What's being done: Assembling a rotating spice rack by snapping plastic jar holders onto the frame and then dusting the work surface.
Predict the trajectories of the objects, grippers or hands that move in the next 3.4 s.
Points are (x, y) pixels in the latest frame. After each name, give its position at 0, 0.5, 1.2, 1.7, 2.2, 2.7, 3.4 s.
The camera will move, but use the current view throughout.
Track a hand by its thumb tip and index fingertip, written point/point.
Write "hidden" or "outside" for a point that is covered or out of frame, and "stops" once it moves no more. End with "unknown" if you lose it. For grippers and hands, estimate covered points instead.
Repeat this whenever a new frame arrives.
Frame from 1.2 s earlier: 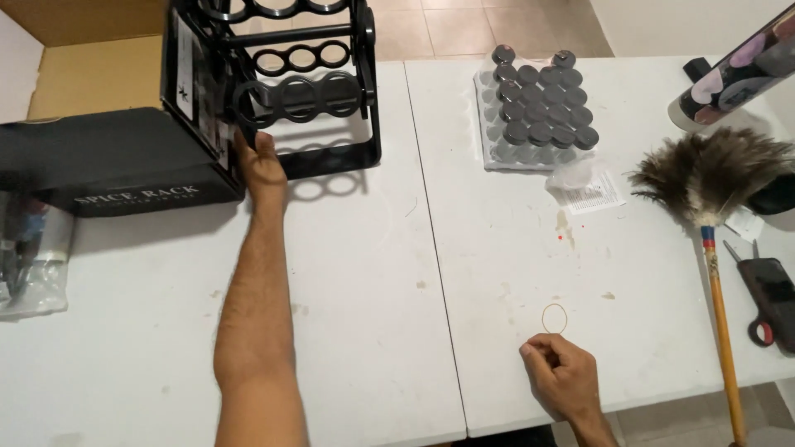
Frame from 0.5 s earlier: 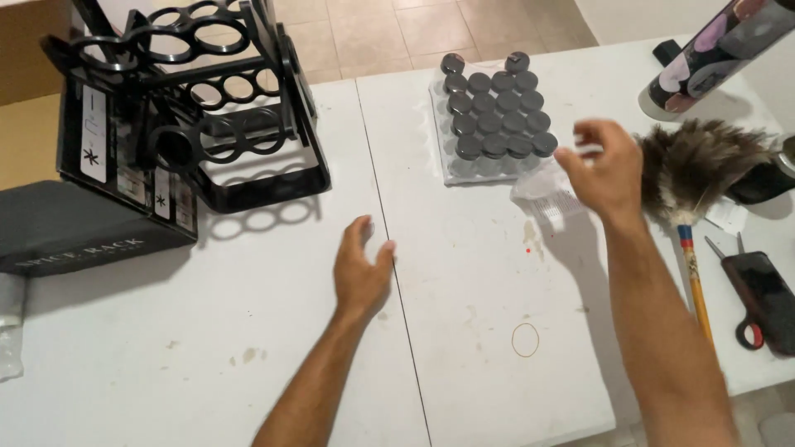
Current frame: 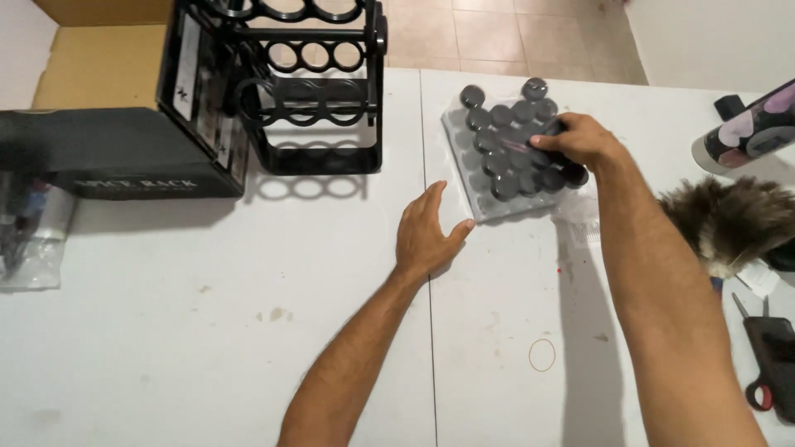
plastic-wrapped pack of black-lidded spice jars: (513, 151) (412, 250) (276, 257) (282, 232) (272, 242) (284, 238) (284, 238)
small clear bag with white funnel: (576, 211) (576, 211) (576, 211) (576, 211) (340, 212) (284, 258) (284, 258)
left hand: (470, 222)/(442, 183) (409, 352)/(354, 277) (263, 306)/(211, 273) (264, 286)/(207, 263) (257, 298)/(202, 277) (254, 297)/(195, 273) (396, 440)/(372, 412)
right hand: (524, 144)/(543, 128) (427, 236)/(461, 218) (304, 296)/(336, 238) (605, 222)/(672, 194) (382, 201)/(388, 196) (431, 347)/(440, 318) (534, 367)/(538, 374)

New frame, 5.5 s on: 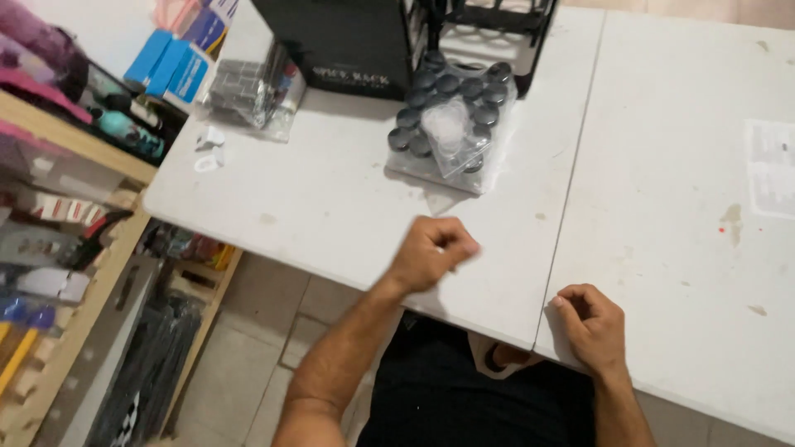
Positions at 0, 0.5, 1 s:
right hand: (560, 299)/(558, 299) (575, 295)/(576, 293) (565, 294)/(566, 292)

